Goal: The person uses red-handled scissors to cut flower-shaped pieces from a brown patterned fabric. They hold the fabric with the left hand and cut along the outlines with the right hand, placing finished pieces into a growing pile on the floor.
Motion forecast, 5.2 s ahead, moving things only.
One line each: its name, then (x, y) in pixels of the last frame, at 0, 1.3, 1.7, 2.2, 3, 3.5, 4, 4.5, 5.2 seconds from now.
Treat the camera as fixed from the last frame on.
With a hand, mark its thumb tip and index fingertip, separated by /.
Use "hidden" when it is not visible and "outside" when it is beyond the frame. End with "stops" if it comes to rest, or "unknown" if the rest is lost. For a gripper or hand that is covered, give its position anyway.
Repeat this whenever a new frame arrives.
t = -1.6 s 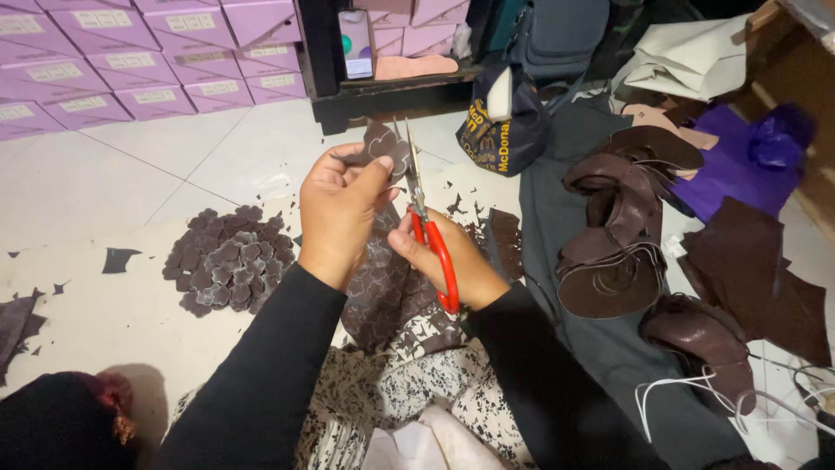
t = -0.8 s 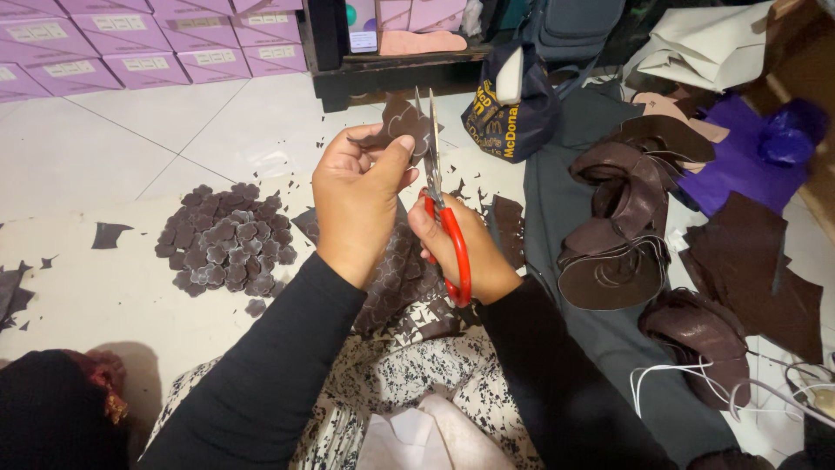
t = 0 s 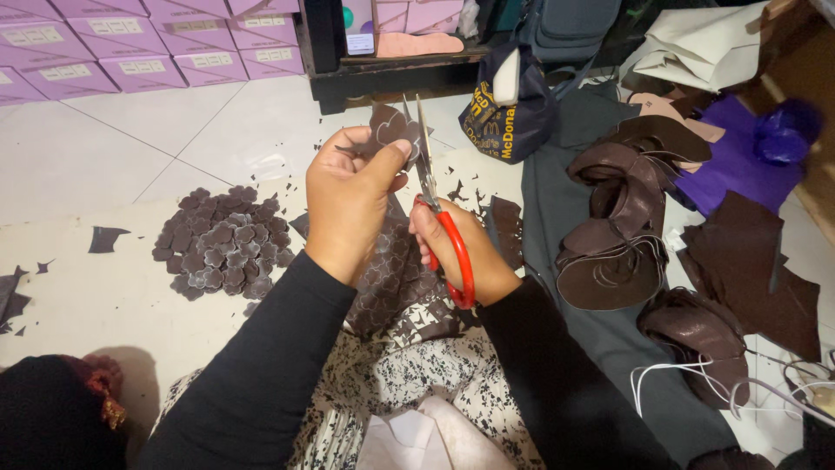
left hand: (401, 145)/(387, 135) (399, 150)/(391, 144) (404, 145)/(395, 146) (391, 138)/(385, 136) (389, 142)/(386, 125) (402, 140)/(402, 125) (402, 139)/(403, 120) (392, 137)/(390, 134) (389, 139)/(385, 140)
right hand: (420, 210)/(415, 233) (423, 209)/(417, 238) (422, 196)/(418, 228) (422, 196)/(425, 230) (424, 193)/(426, 230) (420, 205)/(426, 229) (424, 196)/(427, 227) (424, 203)/(434, 235) (421, 205)/(431, 236)

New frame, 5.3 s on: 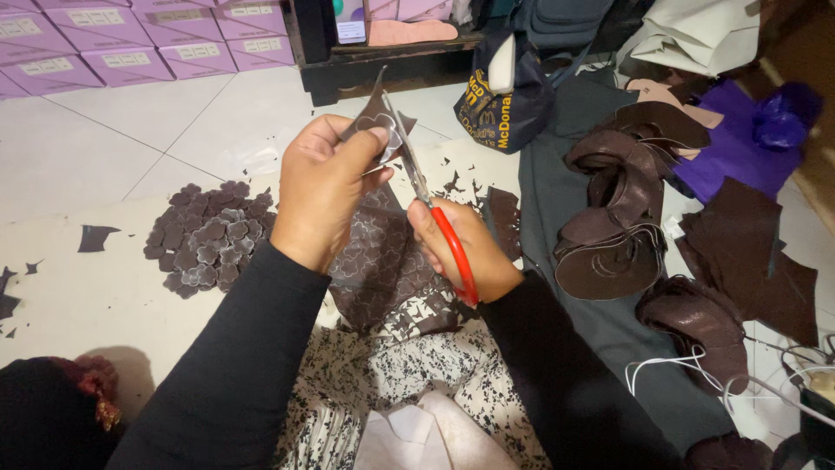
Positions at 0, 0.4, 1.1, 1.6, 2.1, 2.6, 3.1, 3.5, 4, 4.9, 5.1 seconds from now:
brown fabric piece with one flower outline: (376, 132) (387, 137) (376, 136) (366, 135) (371, 134) (373, 136) (368, 134) (363, 133) (370, 138) (371, 148) (369, 150)
left hand: (376, 132)/(372, 135) (390, 137)/(383, 142) (374, 130)/(381, 136) (374, 130)/(381, 133) (377, 134)/(382, 135) (381, 145)/(388, 147) (372, 142)/(377, 151) (366, 135)/(373, 144) (376, 145)/(376, 153) (376, 141)/(376, 144) (378, 147)/(376, 154)

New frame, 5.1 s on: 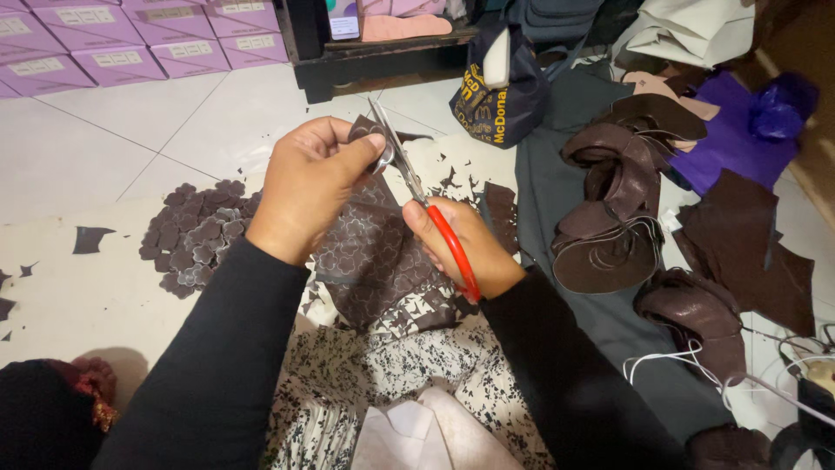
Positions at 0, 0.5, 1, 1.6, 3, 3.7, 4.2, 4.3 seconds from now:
brown fabric piece with one flower outline: (369, 141) (360, 139) (357, 139) (374, 140) (367, 150) (382, 166) (385, 157) (383, 157)
left hand: (379, 138)/(376, 144) (368, 138)/(365, 141) (369, 142)/(369, 130) (384, 145)/(368, 123) (371, 153)/(358, 143) (382, 161)/(384, 166) (388, 148)/(391, 148) (386, 148)/(390, 148)

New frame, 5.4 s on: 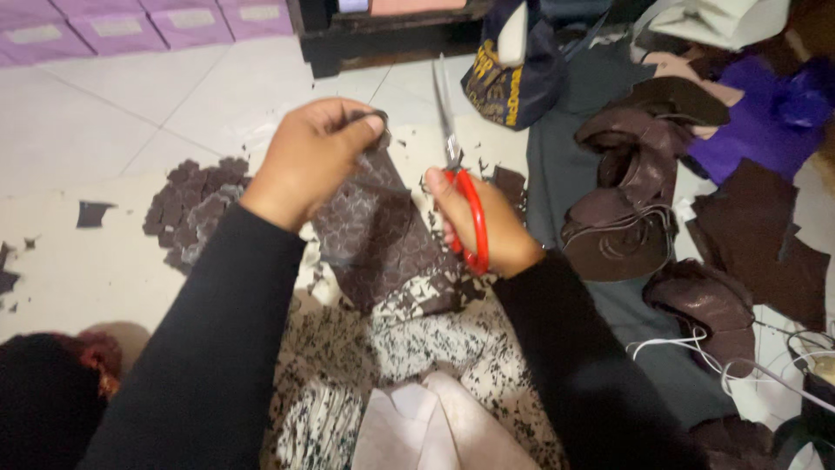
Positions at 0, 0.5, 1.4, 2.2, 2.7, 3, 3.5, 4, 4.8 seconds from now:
red-handled scissors: (457, 170) (431, 165) (508, 175) (474, 169) (461, 164) (439, 171) (432, 139) (374, 164) (358, 173)
brown fabric piece with one flower outline: (372, 128) (225, 163) hidden hidden hidden hidden hidden hidden hidden
brown fabric strip with two flower outlines: (440, 303) (440, 303) (440, 303) (446, 201) (468, 173) (434, 170) (261, 101) outside hidden
left hand: (378, 122)/(384, 126) (238, 138)/(229, 134) (434, 295)/(434, 293) (408, 231)/(419, 223) (387, 166)/(389, 128) (388, 195)/(383, 160) (353, 172)/(357, 174) (303, 114)/(299, 107) (307, 113)/(300, 103)
right hand: (433, 175)/(438, 209) (408, 180)/(437, 205) (479, 187)/(506, 216) (451, 181)/(464, 201) (439, 192)/(449, 189) (414, 194)/(425, 185) (386, 163)/(405, 164) (345, 179)/(360, 191) (339, 181)/(349, 201)

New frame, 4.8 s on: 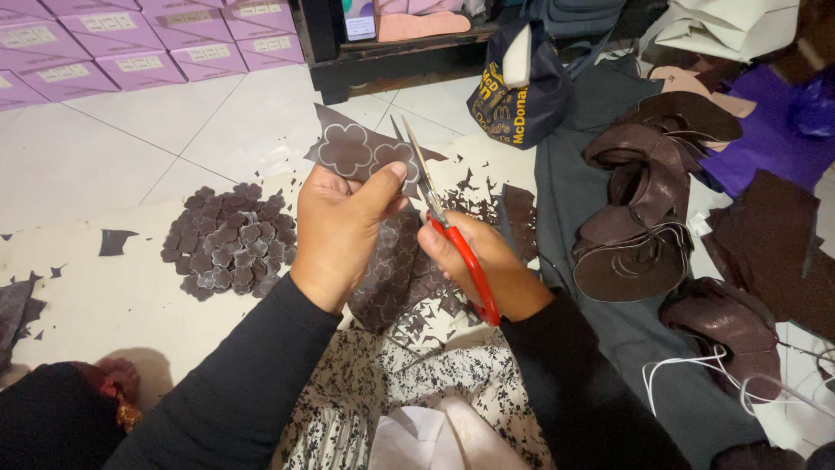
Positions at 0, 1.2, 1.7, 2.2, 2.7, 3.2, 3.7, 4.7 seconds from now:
brown fabric strip with two flower outlines: (367, 154) (361, 160) (375, 170) (364, 159) (356, 141) (370, 139) (367, 130) (378, 134)
left hand: (396, 166)/(387, 155) (387, 171)/(383, 164) (403, 172)/(409, 171) (388, 165)/(382, 157) (377, 155)/(380, 154) (390, 164)/(388, 159) (381, 160)/(384, 143) (387, 165)/(384, 127)
right hand: (425, 231)/(426, 247) (424, 237)/(440, 259) (420, 223)/(426, 248) (426, 224)/(436, 254) (424, 226)/(439, 261) (428, 225)/(439, 254) (424, 227)/(427, 254) (424, 232)/(436, 262)

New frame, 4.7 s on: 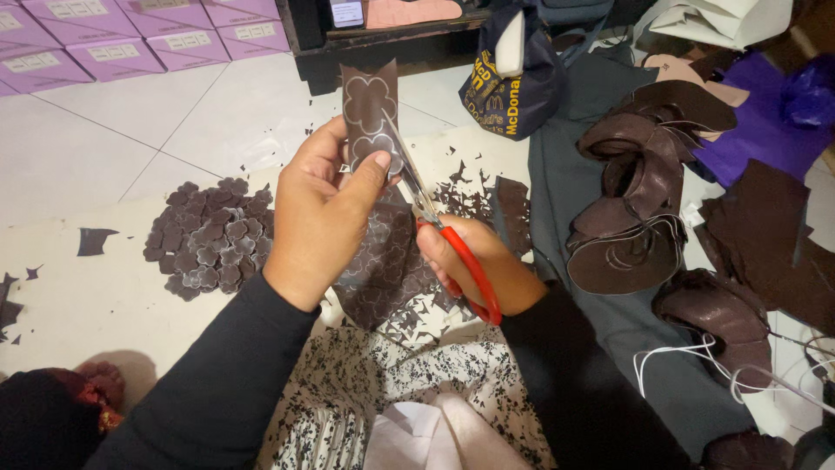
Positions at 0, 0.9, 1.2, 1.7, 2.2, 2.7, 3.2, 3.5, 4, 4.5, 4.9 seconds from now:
red-handled scissors: (434, 225) (437, 225) (441, 226) (446, 229) (443, 225) (446, 225) (448, 225) (450, 228) (451, 235) (443, 235) (440, 232)
brown fabric strip with two flower outlines: (370, 124) (381, 133) (385, 136) (381, 133) (377, 128) (380, 124) (400, 133) (411, 142) (401, 146) (393, 145) (406, 152)
left hand: (382, 158)/(378, 117) (385, 166)/(383, 121) (391, 170)/(389, 125) (388, 168)/(376, 102) (387, 166)/(377, 111) (392, 166)/(380, 95) (400, 173)/(397, 139) (407, 180)/(408, 186) (389, 177)/(391, 178) (370, 157)/(367, 167) (392, 167)/(398, 165)
right hand: (423, 230)/(435, 262) (422, 237)/(422, 253) (423, 241)/(432, 257) (429, 238)/(433, 266) (426, 234)/(428, 262) (426, 232)/(440, 263) (430, 231)/(445, 264) (436, 237)/(447, 265) (436, 242)/(444, 271) (424, 241)/(444, 271) (425, 241)/(434, 268)

